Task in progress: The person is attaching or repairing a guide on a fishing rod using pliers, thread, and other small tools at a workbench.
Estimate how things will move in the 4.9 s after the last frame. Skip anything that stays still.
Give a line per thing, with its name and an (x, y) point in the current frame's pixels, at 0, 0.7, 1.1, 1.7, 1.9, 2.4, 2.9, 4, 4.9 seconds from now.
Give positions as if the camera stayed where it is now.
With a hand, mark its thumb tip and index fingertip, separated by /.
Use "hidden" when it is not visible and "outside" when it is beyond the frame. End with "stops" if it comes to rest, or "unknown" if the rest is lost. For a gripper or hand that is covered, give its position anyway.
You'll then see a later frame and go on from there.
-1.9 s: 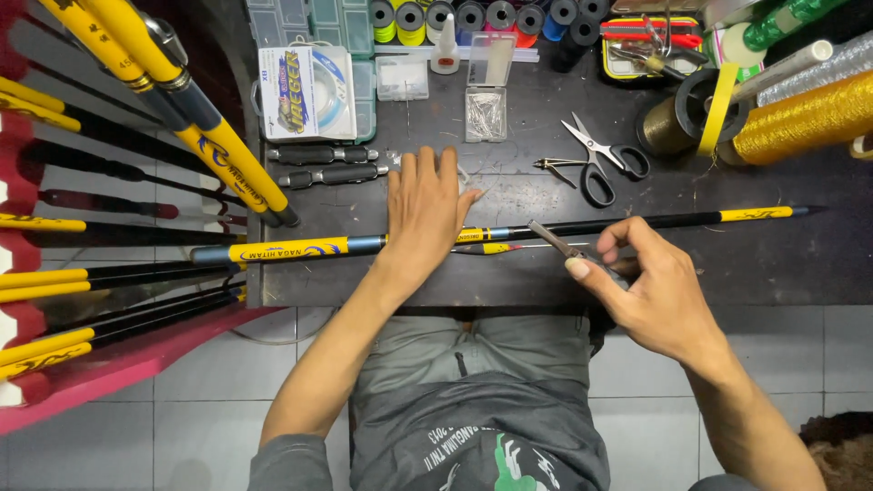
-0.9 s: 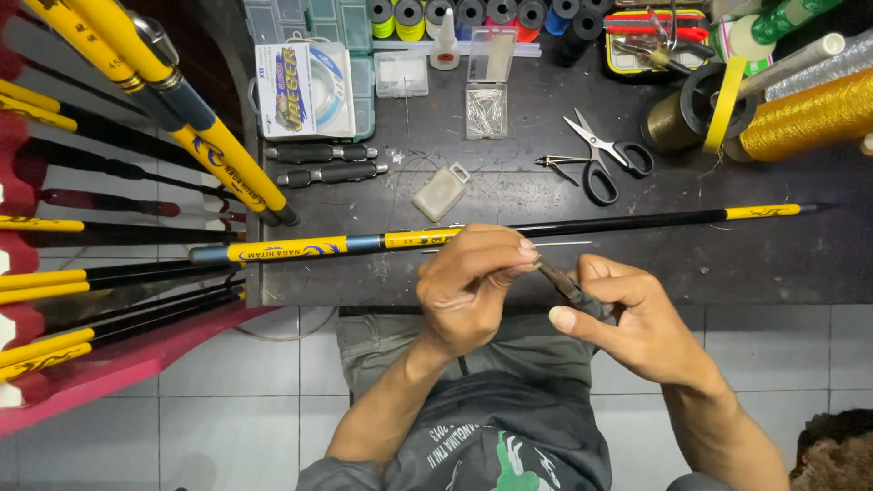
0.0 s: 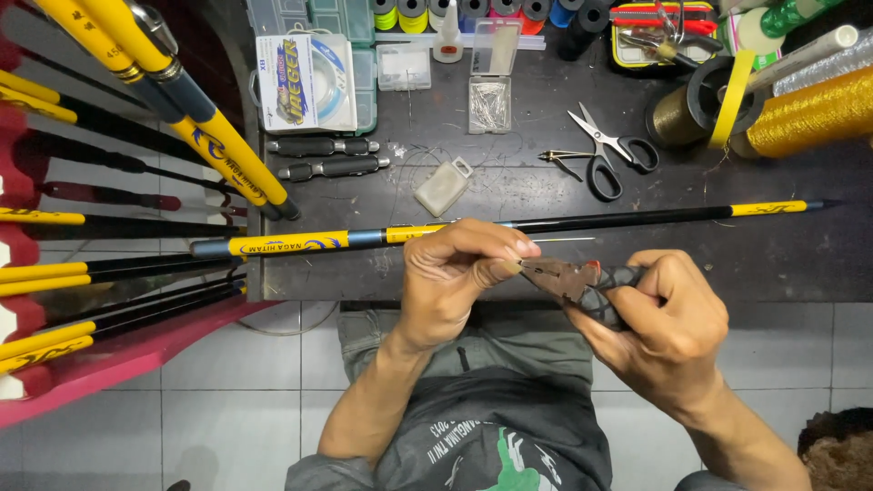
rusty pliers with black handles: (589, 288) (595, 288) (634, 279) (645, 263) (643, 251) (614, 141) (590, 115) (604, 134) (604, 134)
yellow fishing float with thin stem: (542, 240) (542, 240) (542, 240) (542, 240) (542, 240) (542, 240) (504, 241) (392, 258) (387, 217)
left hand: (513, 267)/(509, 260) (510, 257)/(515, 255) (446, 139)/(445, 135) (421, 124)/(427, 132) (414, 125)/(423, 134) (503, 214)/(511, 217) (527, 248)/(526, 252) (421, 225)/(425, 219) (413, 210)/(427, 196)
right hand: (570, 283)/(636, 325) (568, 282)/(635, 324) (589, 279)/(629, 290) (595, 271)/(640, 293) (595, 263)/(638, 283) (605, 170)/(629, 169) (579, 137)/(602, 130) (490, 119)/(494, 113) (488, 107)/(493, 106)

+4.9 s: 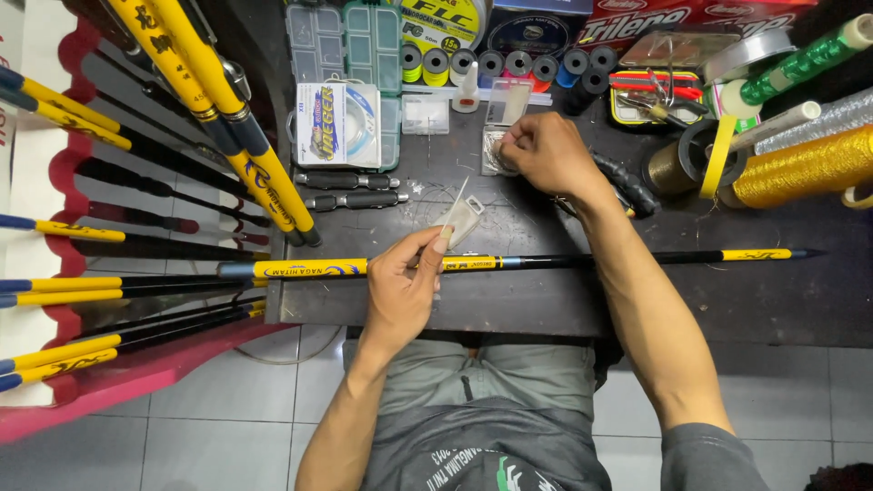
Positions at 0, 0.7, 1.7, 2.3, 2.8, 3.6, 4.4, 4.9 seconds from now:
yellow fishing float with thin stem: (436, 245) (465, 231) (530, 272) (572, 306) (554, 337) (533, 373) hidden hidden
tiny metal pin: hidden hidden (548, 227) (543, 256) hidden hidden hidden hidden
left hand: (439, 242)/(451, 230) (459, 235)/(470, 218) (501, 263)/(508, 235) (523, 275)/(533, 255) (528, 272)/(544, 252) (514, 293)/(528, 264) (520, 295)/(529, 268) (512, 295)/(529, 286)
right hand: (504, 153)/(508, 152) (517, 143)/(517, 140) (559, 243)/(555, 223) (551, 256)/(563, 241) (549, 258)/(561, 251) (598, 258)/(599, 247) (555, 292)/(544, 262) (529, 293)/(523, 270)

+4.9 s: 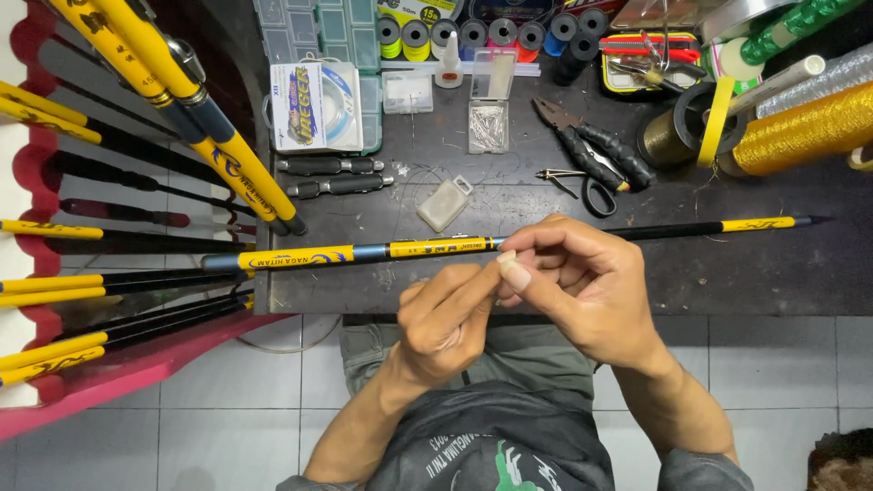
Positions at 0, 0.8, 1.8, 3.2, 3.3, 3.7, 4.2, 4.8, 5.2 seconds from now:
rusty pliers with black handles: (588, 140) (588, 140) (577, 134) (582, 289) (582, 289) (592, 292) (590, 303) (594, 311) (594, 316)
tiny metal pin: hidden hidden hidden (511, 274) (511, 274) (518, 278) (519, 296) (518, 308) (521, 309)
left hand: (492, 274)/(508, 264) (492, 272)/(508, 257) (485, 272)/(484, 249) (495, 286)/(497, 274) (493, 287)/(496, 275) (496, 287)/(505, 279) (501, 290)/(508, 287) (502, 303)/(507, 305) (502, 304)/(504, 305)
right hand: (508, 272)/(502, 248) (514, 255)/(508, 264) (573, 157)/(602, 126) (571, 315)/(631, 313) (572, 316)/(631, 314) (617, 292)/(661, 319) (602, 308)/(652, 328) (607, 310)/(649, 335) (612, 311)/(652, 340)

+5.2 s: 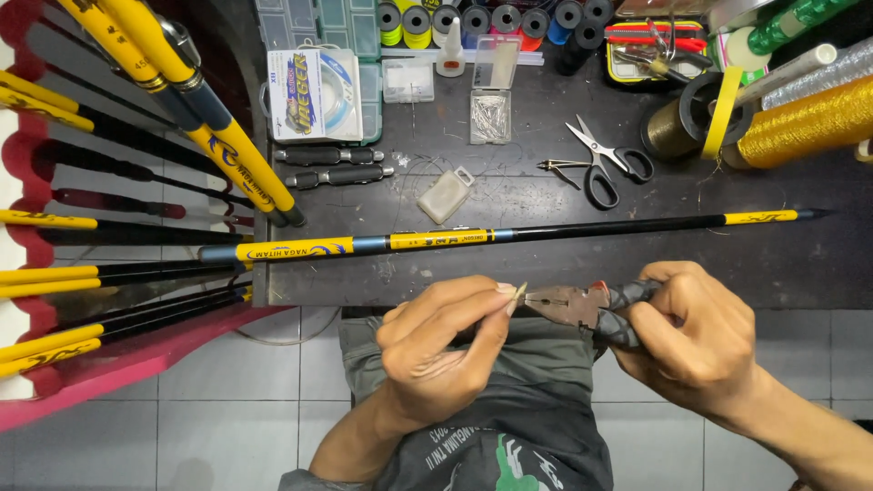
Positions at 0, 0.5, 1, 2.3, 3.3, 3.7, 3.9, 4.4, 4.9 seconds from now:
rusty pliers with black handles: (597, 307) (595, 312) (593, 335) (658, 315) (654, 284) (654, 284) (652, 286) (613, 287) (569, 285)
yellow fishing float with thin stem: hidden hidden (474, 289) (548, 273) (497, 258) stops
small translucent case with hang tab: (445, 195) (445, 195) (445, 195) (445, 195) (445, 195) (445, 195) (453, 188) (457, 180) (501, 247)
tiny metal pin: (524, 300) (526, 300) (524, 313) (605, 292) (614, 256) (614, 255) (612, 257) (563, 261) (506, 270)
left hand: (505, 294)/(507, 295) (510, 297)/(508, 295) (503, 310)/(517, 316) (527, 289)/(560, 276) (579, 271)/(573, 280) (521, 218)/(507, 203) (481, 208)/(458, 167) (474, 192)/(465, 148) (504, 222)/(537, 214)
right hand: (616, 302)/(656, 332) (580, 337)/(638, 338) (583, 358)/(638, 360) (679, 323)/(633, 314) (676, 287)/(632, 299) (675, 287)/(632, 302) (673, 288)/(631, 303) (622, 286)/(599, 296) (575, 292)/(579, 300)

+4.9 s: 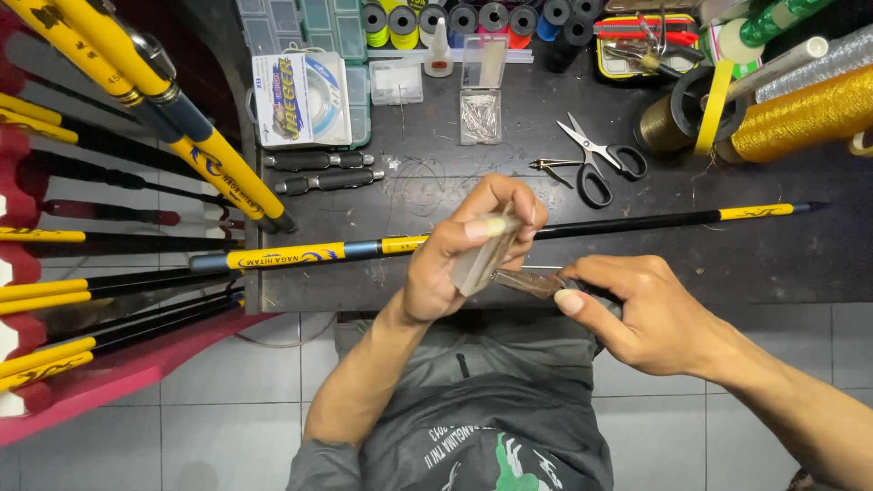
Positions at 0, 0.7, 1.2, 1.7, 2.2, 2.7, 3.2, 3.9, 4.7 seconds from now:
rusty pliers with black handles: (559, 286) (570, 269) (563, 252) (579, 269) (583, 282) (580, 282) (583, 279) (588, 272) (583, 283)
small translucent case with hang tab: (484, 254) (527, 215) (425, 178) (425, 188) stops
tiny metal pin: (495, 273) (506, 239) (513, 218) (523, 229) (521, 249) (519, 268) (514, 259) (515, 258) (517, 270)
left hand: (488, 227)/(522, 217) (534, 221)/(529, 192) (439, 190)/(425, 154) (526, 261)/(502, 215) (531, 256)/(531, 245) (514, 263)/(512, 261) (507, 254)/(507, 251) (507, 249)/(510, 250) (512, 267)/(509, 264)
right hand: (564, 294)/(569, 301) (550, 270)/(555, 275) (568, 261)/(583, 252) (561, 283)/(609, 303) (564, 300)/(610, 326) (561, 296)/(599, 318) (567, 276)/(611, 304) (575, 270)/(619, 300) (561, 295)/(610, 303)

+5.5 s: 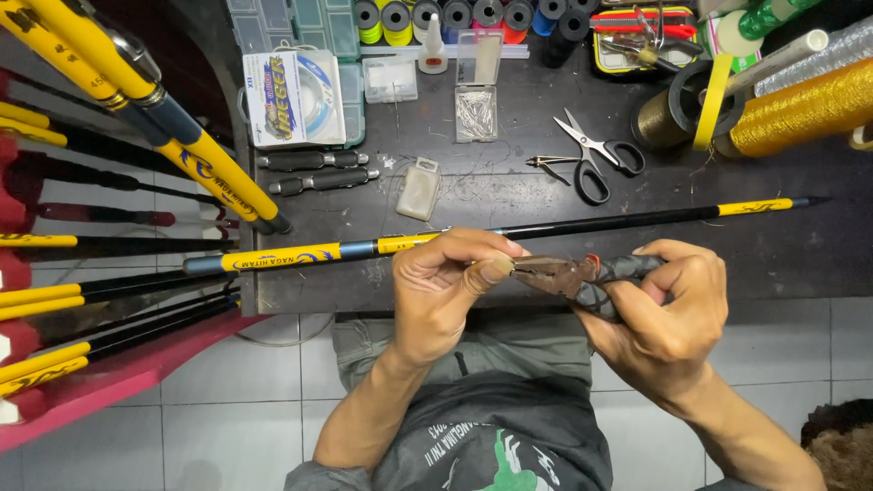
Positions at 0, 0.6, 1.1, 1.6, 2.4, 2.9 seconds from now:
rusty pliers with black handles: (587, 281) (586, 284) (602, 280) (602, 282) (591, 160) (576, 128)
left hand: (502, 264)/(501, 264) (501, 270)/(502, 263) (436, 165)/(434, 161) (412, 123)/(409, 144) (603, 445)/(675, 430) (570, 383)/(598, 357)
right hand: (570, 276)/(627, 317) (567, 283)/(614, 307) (581, 288)/(621, 304) (580, 287)/(616, 303) (580, 184)/(607, 181) (571, 152)/(591, 142)

